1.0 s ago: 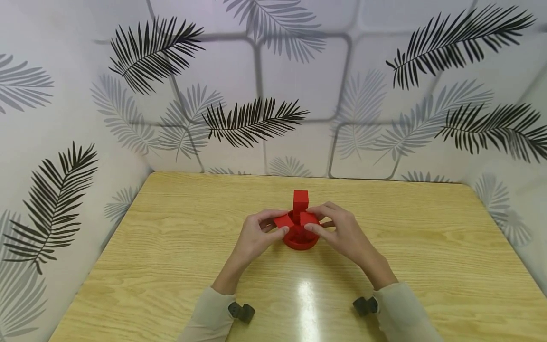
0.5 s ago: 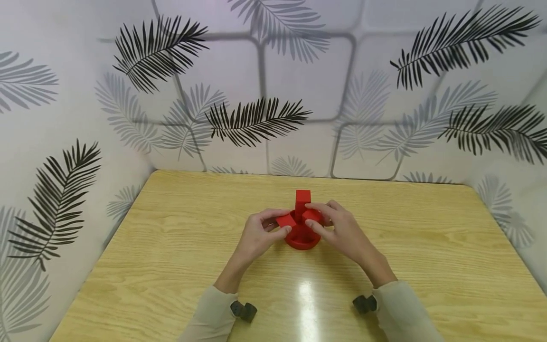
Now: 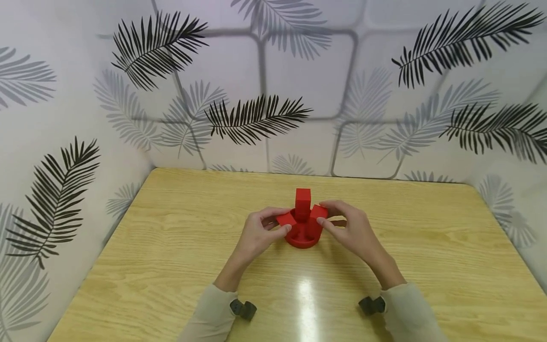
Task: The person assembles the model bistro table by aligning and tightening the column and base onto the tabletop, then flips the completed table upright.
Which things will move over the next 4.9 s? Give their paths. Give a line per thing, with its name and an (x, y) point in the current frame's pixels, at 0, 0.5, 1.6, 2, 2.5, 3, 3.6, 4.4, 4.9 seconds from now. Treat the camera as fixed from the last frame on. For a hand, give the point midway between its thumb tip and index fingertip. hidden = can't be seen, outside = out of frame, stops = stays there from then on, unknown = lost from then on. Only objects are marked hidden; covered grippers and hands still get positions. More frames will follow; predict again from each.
red round model table: (302, 235) (302, 235) (302, 235) (302, 235) (302, 235) (302, 235) (303, 233) (304, 228) (303, 216)
red square table leg: (316, 219) (318, 223) (322, 224) (322, 223) (322, 223) (320, 224) (320, 225) (322, 215) (319, 195)
right hand: (316, 209) (320, 215) (319, 218) (319, 218) (319, 218) (315, 221) (312, 224) (315, 221) (317, 214)

